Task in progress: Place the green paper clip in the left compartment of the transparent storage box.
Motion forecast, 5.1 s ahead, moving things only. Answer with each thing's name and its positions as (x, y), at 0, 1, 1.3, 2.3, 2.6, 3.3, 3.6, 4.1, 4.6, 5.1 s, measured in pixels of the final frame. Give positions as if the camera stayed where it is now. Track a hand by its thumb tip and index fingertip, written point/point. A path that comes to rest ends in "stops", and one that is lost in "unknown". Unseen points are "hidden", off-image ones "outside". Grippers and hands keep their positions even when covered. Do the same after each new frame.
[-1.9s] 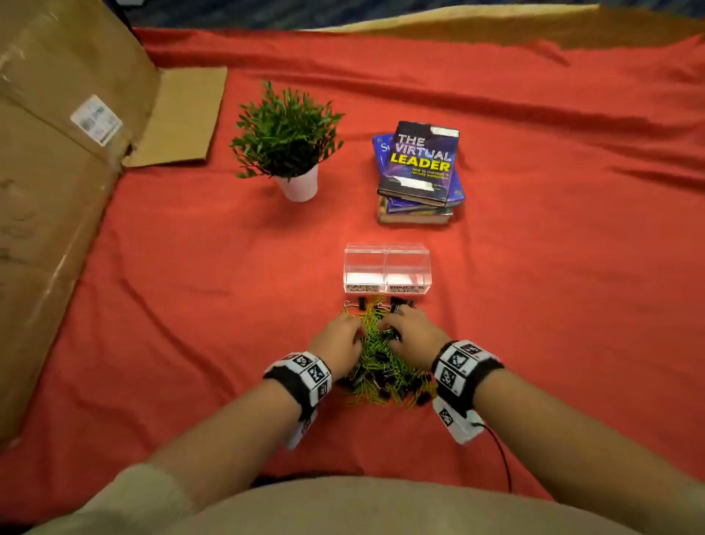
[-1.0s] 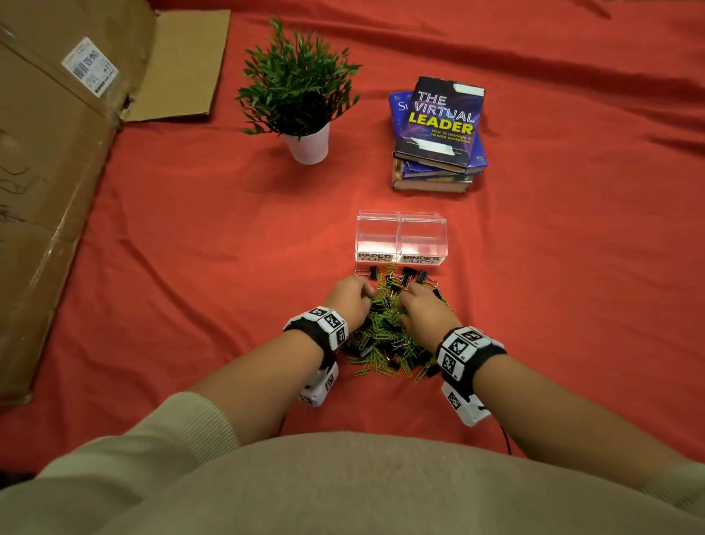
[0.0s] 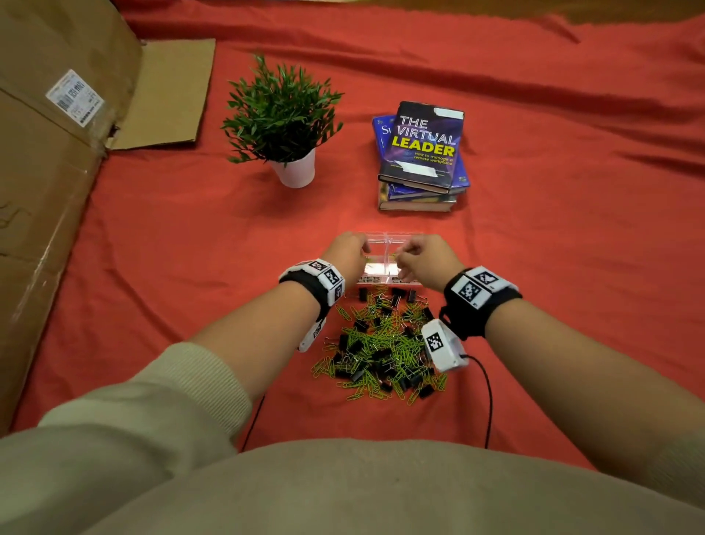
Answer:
green paper clip: hidden hidden hidden hidden hidden hidden (374, 329) (372, 260) hidden hidden
left hand: (357, 255)/(368, 255) (338, 317)/(344, 313) (331, 320)/(342, 305) (363, 260)/(366, 260) (355, 314)/(357, 315) (355, 340)/(353, 329) (354, 335)/(351, 332) (357, 305)/(358, 306) (361, 253)/(365, 254) (345, 334)/(355, 332)
right hand: (399, 255)/(397, 259) (393, 339)/(390, 332) (387, 327)/(393, 332) (381, 307)/(373, 307) (374, 328)/(360, 317) (373, 345)/(377, 343) (380, 332)/(382, 335) (376, 262)/(377, 264) (373, 346)/(362, 331) (376, 341)/(377, 341)

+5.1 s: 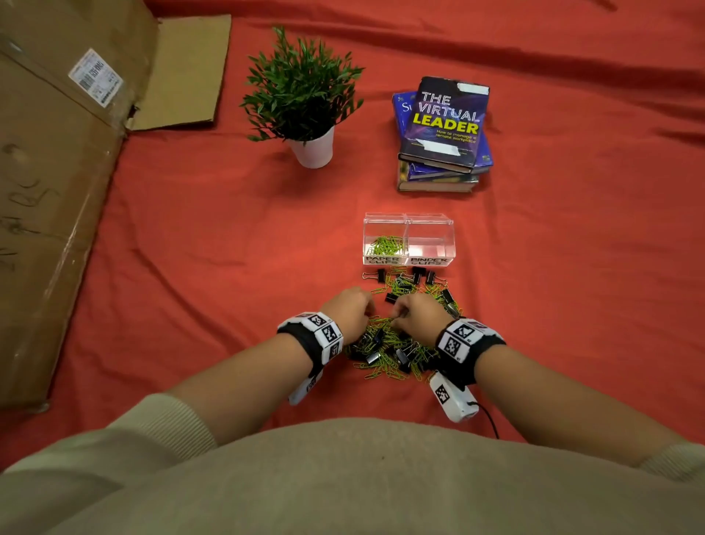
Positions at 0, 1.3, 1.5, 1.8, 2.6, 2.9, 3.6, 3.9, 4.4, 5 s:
bunch of green paper clips: hidden hidden hidden hidden (397, 320) (400, 277) hidden hidden hidden hidden
bunch of green paper clips: hidden hidden hidden hidden hidden hidden hidden hidden (401, 301) (384, 237)
left hand: (363, 314)/(373, 312) (370, 317)/(370, 308) (366, 310)/(367, 307) (368, 298)/(367, 299) (379, 274)/(381, 271) (374, 325)/(388, 305) (379, 318)/(381, 315) (377, 318)/(381, 309) (370, 319)/(376, 306) (369, 271)/(373, 267)
right hand: (395, 322)/(395, 321) (397, 314)/(391, 315) (407, 323)/(399, 317) (413, 316)/(407, 309) (404, 323)/(405, 325) (403, 281)/(404, 284) (409, 321)/(413, 320) (406, 335)/(405, 325) (401, 304)/(404, 309) (388, 234)/(385, 232)

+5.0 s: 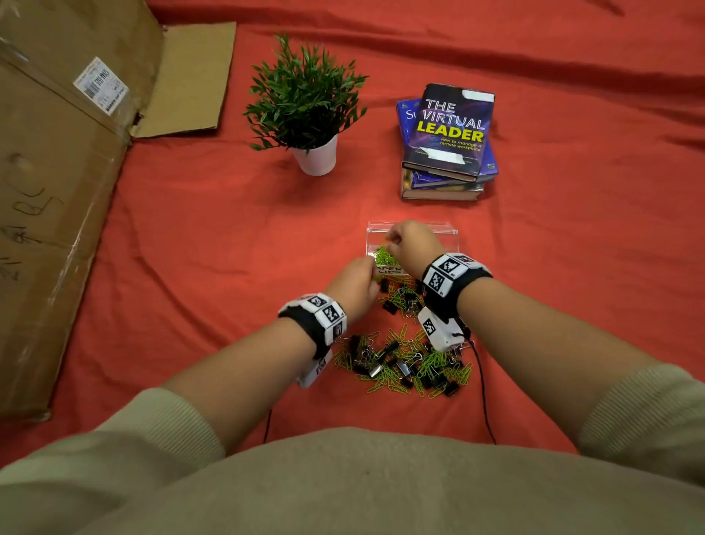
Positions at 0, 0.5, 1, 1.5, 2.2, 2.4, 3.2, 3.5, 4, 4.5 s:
black binder clip: hidden (354, 344) (355, 341) (358, 329) stops
bunch of green paper clips: hidden hidden hidden (374, 376) (374, 376) (372, 377) (396, 262) (391, 239) hidden hidden
left hand: (372, 282)/(375, 278) (387, 258)/(385, 245) (350, 347)/(355, 330) (353, 353)/(338, 343) (343, 357)/(346, 346) (342, 357)/(346, 348) (342, 359)/(343, 351) (338, 355)/(346, 348) (368, 300)/(373, 297) (380, 274)/(386, 264)
right hand: (391, 244)/(388, 242) (384, 356)/(377, 344) (375, 352)/(374, 339) (393, 336)/(393, 328) (381, 391)/(374, 350) (386, 379)/(377, 357) (394, 267)/(399, 268) (397, 242)/(396, 243) (400, 346)/(391, 332) (391, 345)/(379, 335)

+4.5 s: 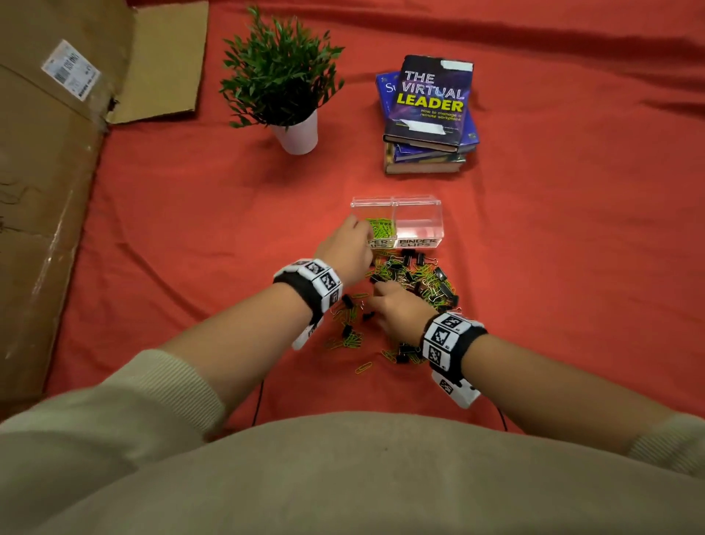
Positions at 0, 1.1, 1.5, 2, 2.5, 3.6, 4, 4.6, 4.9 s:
bunch of green paper clips: hidden hidden hidden hidden hidden hidden (363, 298) (388, 286) (389, 227)
left hand: (366, 245)/(372, 236) (330, 335)/(331, 327) (325, 303)/(329, 307) (345, 310)/(338, 302) (338, 312)/(332, 308) (340, 316)/(335, 306) (337, 294)/(344, 293) (357, 309)/(357, 301) (358, 301)/(357, 301)
right hand: (380, 315)/(368, 307) (354, 343)/(352, 329) (370, 368)/(366, 355) (390, 303)/(381, 304) (383, 326)/(384, 326) (382, 316)/(381, 315) (368, 306)/(366, 292) (391, 286)/(392, 298) (391, 227)/(393, 239)

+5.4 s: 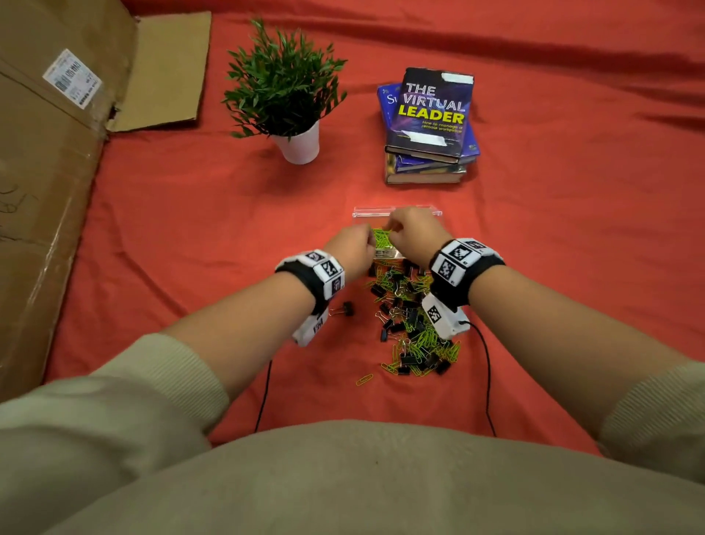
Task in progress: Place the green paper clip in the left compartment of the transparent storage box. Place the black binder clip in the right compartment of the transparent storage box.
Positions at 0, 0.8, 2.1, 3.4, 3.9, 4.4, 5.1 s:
left hand: (366, 243)/(370, 243) (410, 359)/(404, 337) (384, 337)/(389, 327) (381, 307)/(382, 307) (368, 369)/(366, 364) (364, 366)/(365, 355) (368, 354)/(376, 345)
right hand: (397, 232)/(386, 230) (435, 343)/(423, 330) (417, 275)/(421, 275) (419, 283)/(417, 285) (404, 326)/(412, 333) (408, 361)/(413, 348) (395, 364)/(397, 350)

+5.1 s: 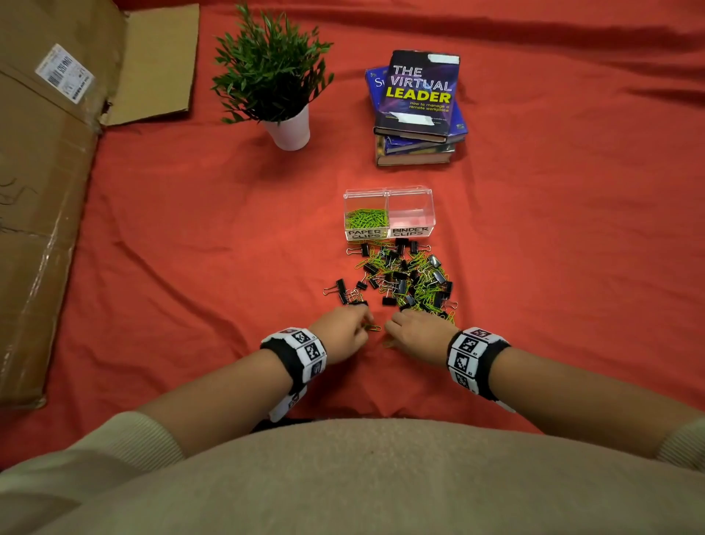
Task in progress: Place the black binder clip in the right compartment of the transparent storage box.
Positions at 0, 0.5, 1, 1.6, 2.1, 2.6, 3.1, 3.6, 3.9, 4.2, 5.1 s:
bunch of green paper clips: hidden (393, 340) (403, 320) (416, 296) (456, 321) (456, 310) (456, 297) (435, 282) (424, 263) (412, 245) (380, 194)
left hand: (363, 330)/(371, 322) (375, 310)/(374, 316) (375, 329)/(369, 319) (369, 286)/(378, 300) (425, 318)/(414, 308) (391, 320)/(385, 309) (402, 305)/(389, 288) (387, 302)/(385, 296) (384, 300)/(384, 294) (375, 287)/(371, 287) (354, 231)/(357, 229)
right hand: (390, 339)/(392, 327) (398, 308)/(402, 315) (391, 335)/(388, 320) (420, 297)/(413, 296) (454, 319)/(472, 323) (438, 324)/(445, 315) (446, 290)/(447, 294) (417, 269)/(420, 283) (409, 279)/(418, 289) (408, 280)/(410, 279) (375, 205)/(380, 210)

